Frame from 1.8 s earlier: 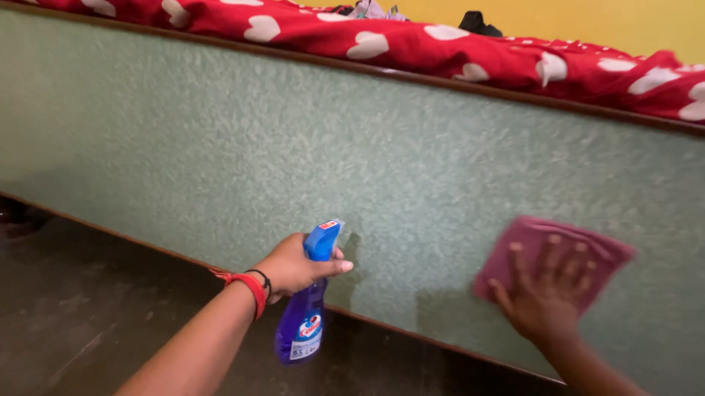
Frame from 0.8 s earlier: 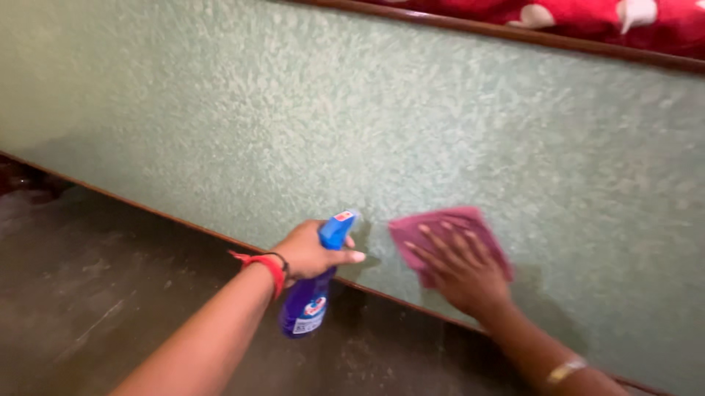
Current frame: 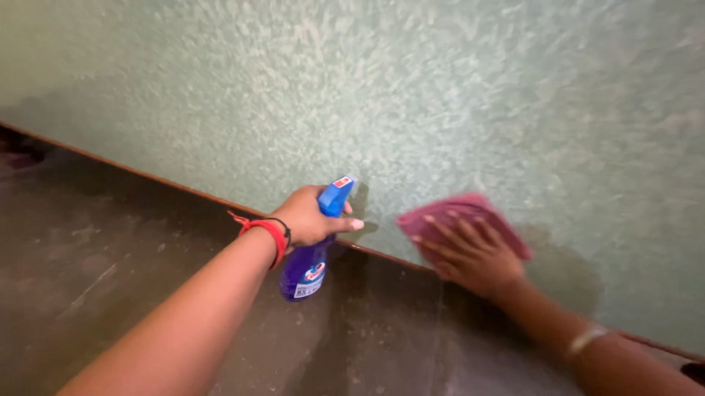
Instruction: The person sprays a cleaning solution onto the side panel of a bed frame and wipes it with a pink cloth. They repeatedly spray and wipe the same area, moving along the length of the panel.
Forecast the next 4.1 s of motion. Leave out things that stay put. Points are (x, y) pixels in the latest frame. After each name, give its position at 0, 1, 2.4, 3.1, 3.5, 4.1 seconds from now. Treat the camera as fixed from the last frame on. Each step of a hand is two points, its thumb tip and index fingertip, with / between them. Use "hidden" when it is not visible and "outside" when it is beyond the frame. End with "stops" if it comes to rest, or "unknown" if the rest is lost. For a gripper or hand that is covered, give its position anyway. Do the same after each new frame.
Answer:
blue spray bottle: (314, 246) (439, 259) (318, 238) (396, 312) (374, 319) (322, 295)
pink cloth: (463, 232) (628, 257) (362, 177) (612, 278) (579, 277) (379, 230)
left hand: (359, 228)/(345, 217) (488, 243)/(465, 229) (352, 213)/(338, 209) (419, 299)/(397, 278) (392, 317)/(373, 296) (343, 299)/(323, 280)
right hand: (437, 269)/(418, 237) (592, 288)/(575, 253) (348, 210)/(332, 173) (576, 306)/(559, 272) (561, 310)/(536, 277) (382, 254)/(346, 235)

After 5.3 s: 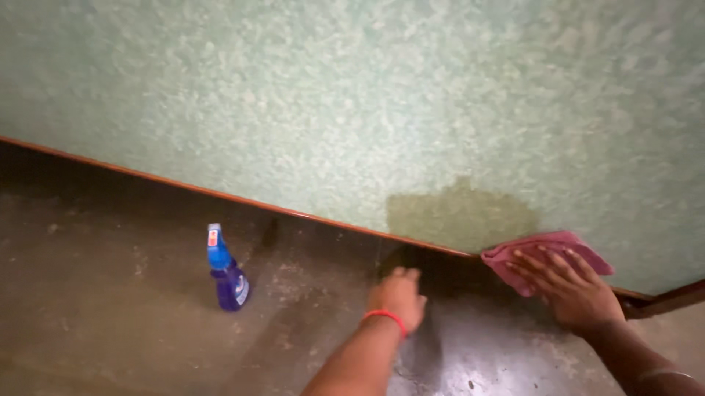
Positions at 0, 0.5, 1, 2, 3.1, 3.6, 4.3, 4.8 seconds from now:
pink cloth: (545, 261) (344, 173) (308, 157) (438, 191) (505, 190) (541, 235) (270, 135) (420, 140)
left hand: (418, 300)/(411, 276) (330, 228)/(305, 186) (295, 186)/(272, 148) (397, 205)/(422, 173) (466, 217)/(486, 182) (511, 251)/(553, 233) (260, 205)/(232, 141) (377, 173)/(387, 129)
right hand: (545, 294)/(517, 262) (336, 199)/(312, 170) (299, 188)/(278, 153) (375, 216)/(398, 176) (459, 217)/(475, 179) (474, 233)/(512, 216) (258, 191)/(229, 139) (371, 176)/(386, 132)

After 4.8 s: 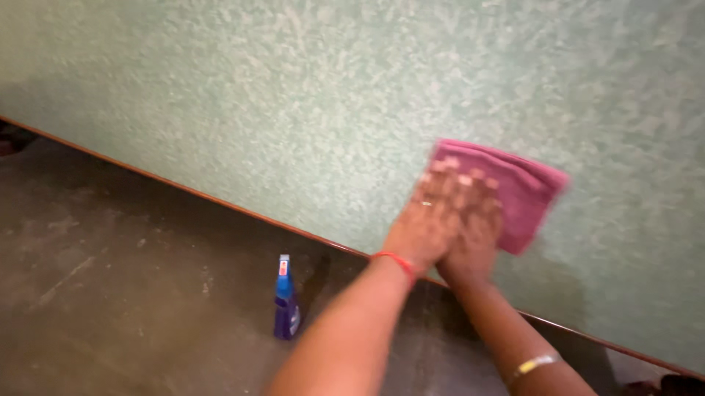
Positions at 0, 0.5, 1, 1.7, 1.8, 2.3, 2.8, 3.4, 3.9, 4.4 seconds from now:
pink cloth: (496, 192) (602, 314) (615, 246) (371, 151) (393, 158) (615, 225) (652, 307) (559, 167) (399, 123) outside
left hand: (449, 219)/(464, 179) (554, 326)/(637, 316) (551, 266)/(612, 246) (344, 190)/(334, 146) (363, 190)/(354, 146) (562, 248)/(587, 206) (598, 322)/(676, 309) (478, 190)/(516, 155) (402, 181)/(360, 120) outside
right hand: (441, 221)/(463, 183) (548, 266)/(593, 245) (500, 230)/(548, 197) (353, 199)/(335, 150) (370, 199)/(358, 151) (514, 239)/(549, 199) (561, 244)/(614, 214) unknown

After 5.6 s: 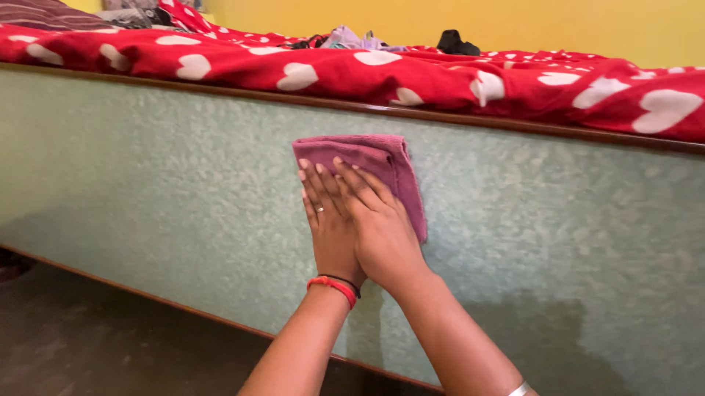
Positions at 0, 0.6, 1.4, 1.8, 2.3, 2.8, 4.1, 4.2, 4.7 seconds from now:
pink cloth: (361, 186) (626, 244) (641, 271) (469, 211) (323, 214) (495, 285) (314, 260) (333, 264) (560, 326)
left hand: (369, 205)/(328, 166) (608, 273)/(600, 221) (598, 291)/(631, 250) (462, 234)/(474, 199) (353, 238)/(335, 206) (489, 304)/(472, 267) (336, 297)/(323, 262) (355, 302)/(343, 266) (553, 371)/(558, 326)
right hand: (358, 216)/(338, 175) (599, 271)/(644, 226) (572, 265)/(666, 244) (401, 237)/(446, 178) (293, 249)/(295, 203) (461, 310)/(487, 267) (270, 304)/(286, 251) (292, 308)/(307, 256) (499, 354)/(541, 311)

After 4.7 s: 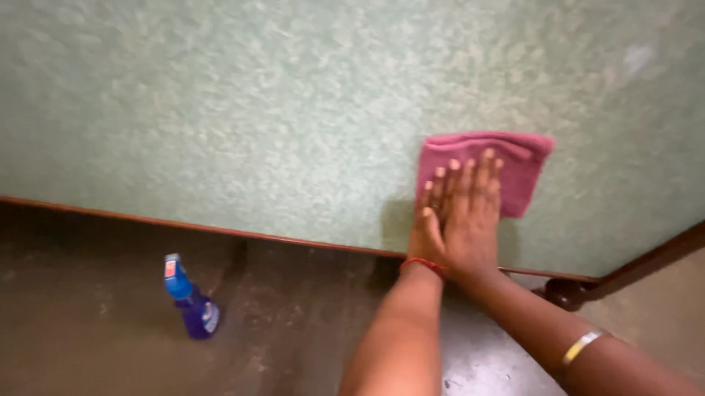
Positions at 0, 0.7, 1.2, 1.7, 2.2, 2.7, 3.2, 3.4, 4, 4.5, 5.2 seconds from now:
pink cloth: (483, 176) (416, 183) (216, 146) (322, 168) (549, 225) (409, 217) (199, 202) (196, 202) (388, 176) (430, 183) (163, 150)
left hand: (471, 219)/(480, 178) (369, 214)/(382, 180) (217, 213)/(207, 169) (337, 215)/(329, 169) unknown
right hand: (427, 211)/(469, 162) (338, 203)/(384, 161) (156, 198)/(158, 141) (292, 219)/(293, 170) (508, 240)/(563, 212) (354, 244)/(388, 201) (131, 236)/(176, 186) (135, 237)/(179, 186) (357, 219)/(382, 177) (397, 225)/(398, 184) (162, 216)/(142, 182)

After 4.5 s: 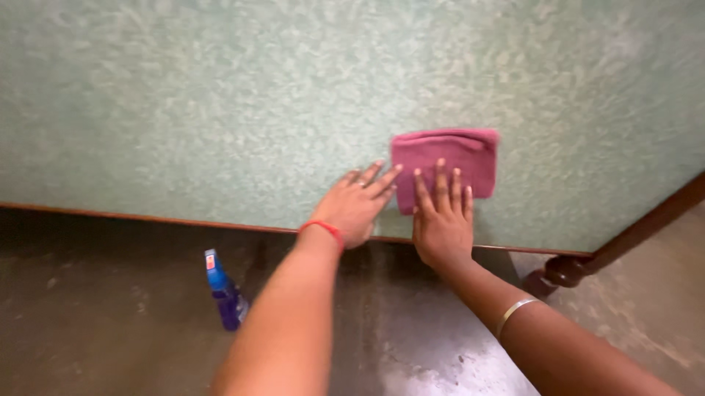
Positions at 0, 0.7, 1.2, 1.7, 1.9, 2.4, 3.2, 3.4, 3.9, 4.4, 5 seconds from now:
pink cloth: (444, 169) (203, 151) (221, 160) (436, 129) (406, 123) (232, 169) (409, 217) (418, 219) (274, 218) (219, 203) (461, 181)
left hand: (366, 217)/(391, 188) (200, 266)/(181, 215) (209, 293)/(208, 258) (233, 279)/(219, 258) (229, 283)/(212, 261) (201, 299)/(191, 252) (209, 305)/(206, 247) (215, 302)/(206, 249) (215, 302)/(200, 253) (206, 301)/(203, 249) (229, 284)/(215, 246)
right hand: (415, 209)/(415, 172) (205, 211)/(185, 181) (243, 202)/(207, 183) (422, 171)/(403, 147) (382, 157)/(365, 137) (246, 201)/(208, 186) (416, 252)/(385, 237) (429, 252)/(399, 239) (290, 242)/(264, 235) (241, 229)/(212, 218) (456, 212)/(431, 201)

